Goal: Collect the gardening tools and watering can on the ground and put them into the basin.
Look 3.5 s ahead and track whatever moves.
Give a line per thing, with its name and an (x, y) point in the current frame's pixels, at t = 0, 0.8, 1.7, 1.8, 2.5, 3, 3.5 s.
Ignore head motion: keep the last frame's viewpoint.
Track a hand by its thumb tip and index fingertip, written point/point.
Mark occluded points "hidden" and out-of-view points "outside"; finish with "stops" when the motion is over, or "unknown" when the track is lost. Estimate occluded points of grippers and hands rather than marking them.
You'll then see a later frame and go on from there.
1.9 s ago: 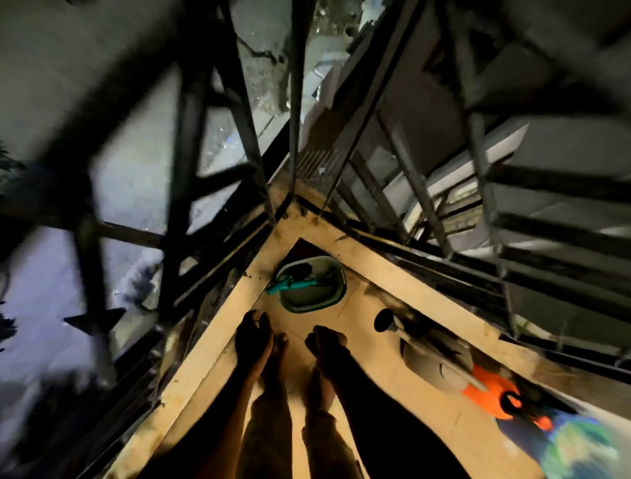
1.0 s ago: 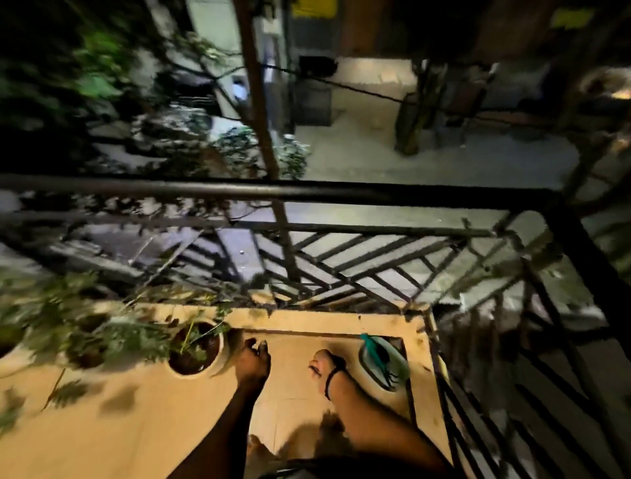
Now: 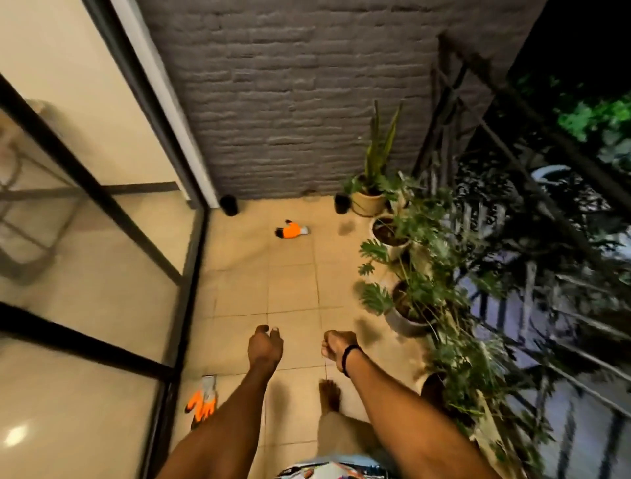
orange gardening glove: (292, 230) (292, 230) (292, 230) (291, 230) (275, 208) (226, 178) (226, 263)
left hand: (274, 328)/(268, 329) (267, 212)/(262, 219) (279, 218)/(270, 224) (281, 221)/(271, 227) (256, 199)/(255, 197) (214, 171)/(213, 167) (240, 268)/(238, 268)
right hand: (326, 338)/(326, 337) (305, 216)/(303, 213) (300, 215)/(304, 223) (299, 218)/(304, 223) (284, 195)/(288, 198) (239, 157)/(245, 160) (222, 235)/(223, 235)

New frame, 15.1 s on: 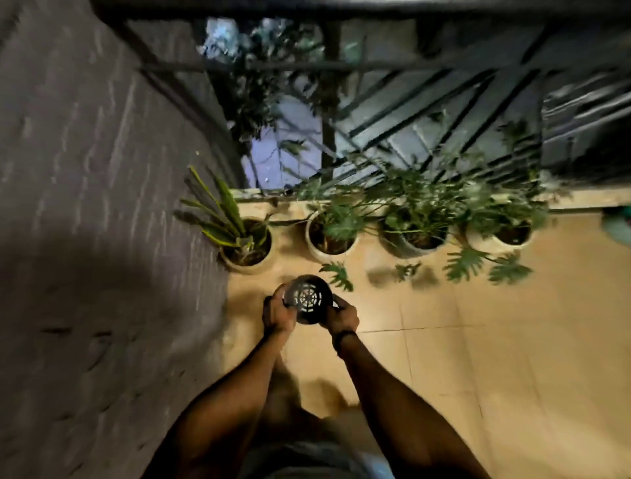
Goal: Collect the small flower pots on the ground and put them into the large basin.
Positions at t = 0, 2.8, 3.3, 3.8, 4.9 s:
small black flower pot: (309, 299) (537, 225) stops

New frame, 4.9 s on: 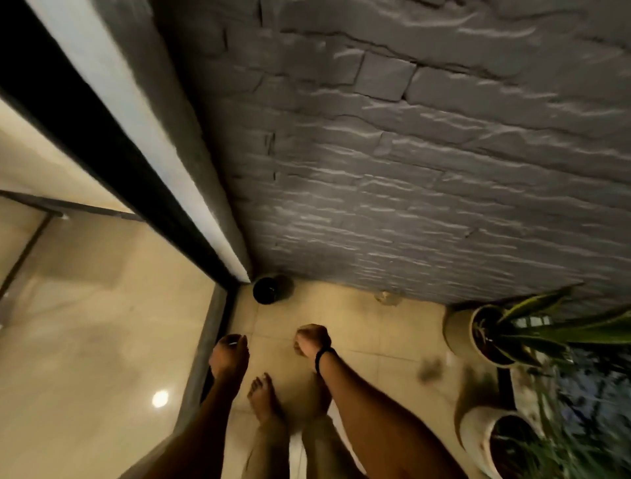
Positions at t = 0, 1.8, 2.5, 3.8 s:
small black flower pot: (268, 289) (495, 378) outside outside
left hand: (247, 336)/(245, 340) (490, 371)/(480, 355) outside unknown
right hand: (297, 339)/(295, 340) (555, 450)/(551, 434) outside unknown

